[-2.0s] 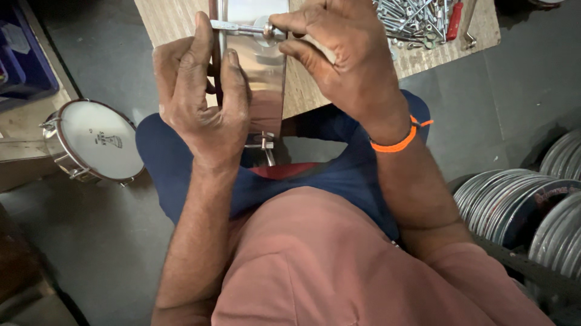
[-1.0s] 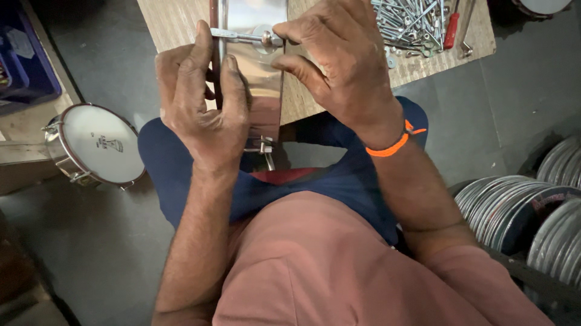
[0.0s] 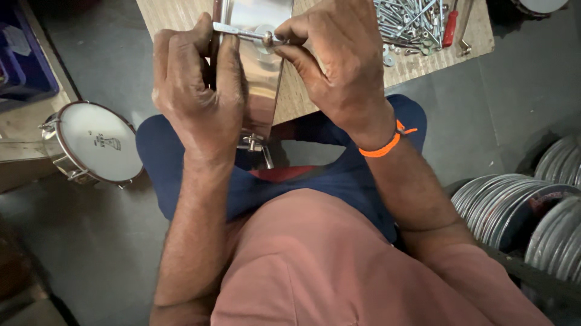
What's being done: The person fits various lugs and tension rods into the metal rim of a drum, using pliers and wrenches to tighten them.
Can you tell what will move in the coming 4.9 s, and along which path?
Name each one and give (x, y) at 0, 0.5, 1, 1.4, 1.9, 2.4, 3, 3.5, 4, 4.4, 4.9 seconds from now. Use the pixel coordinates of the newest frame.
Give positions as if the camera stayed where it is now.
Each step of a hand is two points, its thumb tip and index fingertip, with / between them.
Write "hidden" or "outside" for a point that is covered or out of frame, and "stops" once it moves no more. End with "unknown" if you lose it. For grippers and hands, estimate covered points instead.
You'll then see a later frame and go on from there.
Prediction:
chrome drum shell with rim: (252, 71) (255, 68) (252, 37) (258, 24) (254, 24) (255, 24) (255, 25) (256, 25) (264, 25) (266, 27) (269, 44)
hooked steel tension rod: (241, 33) (245, 32) (236, 44) (239, 53) (239, 55) (240, 54) (241, 55) (242, 55) (257, 49) (258, 49) (262, 49)
small steel nut: (278, 40) (280, 40) hidden hidden hidden hidden hidden hidden (278, 58) (277, 57) (284, 58)
left hand: (226, 36)/(209, 27) (227, 39)/(210, 32) (217, 42)/(206, 43) (227, 59)/(206, 55) (225, 71)/(198, 61) (224, 60)/(198, 57) (224, 58)/(196, 54) (231, 64)/(200, 49) (243, 65)/(214, 50) (241, 61)/(218, 48) (248, 60)/(225, 43)
right hand: (279, 47)/(286, 32) (280, 59)/(281, 26) (286, 54)/(289, 38) (283, 61)/(292, 42) (287, 63)/(294, 46) (284, 68)/(297, 45) (292, 62)/(304, 49) (291, 60)/(303, 54) (292, 74)/(322, 47) (296, 65)/(318, 43) (289, 68)/(312, 48)

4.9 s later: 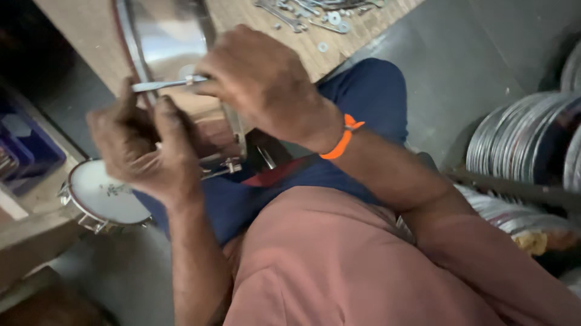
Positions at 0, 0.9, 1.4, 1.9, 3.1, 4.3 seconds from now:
chrome drum shell with rim: (177, 72) (182, 99) (184, 95) (181, 77) (151, 79) (203, 85)
hooked steel tension rod: (163, 84) (167, 81) (165, 76) (170, 126) (131, 109) (187, 88)
small steel nut: (200, 79) (174, 90) (171, 88) hidden (205, 102) (205, 102)
hooked steel tension rod: (221, 171) (221, 171) (221, 171) (221, 171) (221, 171) (203, 189)
left hand: (161, 96)/(132, 88) (152, 91)/(122, 83) (160, 86)/(122, 75) (165, 131)/(140, 120) (126, 125)/(96, 106) (203, 172)/(183, 164)
right hand: (194, 95)/(202, 71) (202, 88)/(200, 70) (202, 84)/(194, 67) (203, 132)/(204, 118) (283, 31)/(268, 27) (216, 201)/(200, 185)

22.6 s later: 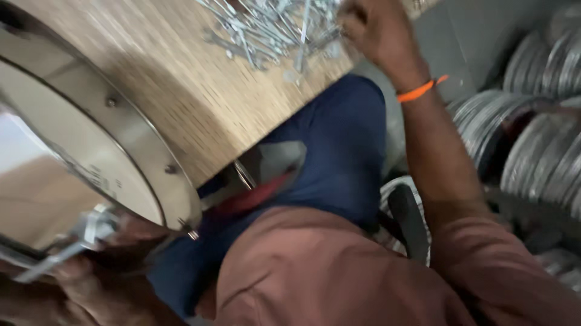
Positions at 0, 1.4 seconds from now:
chrome drum shell with rim: (77, 158) (58, 174)
left hand: (78, 234)/(44, 238) outside/(17, 241)
right hand: (350, 17)/(350, 16) (282, 37)/(280, 26)

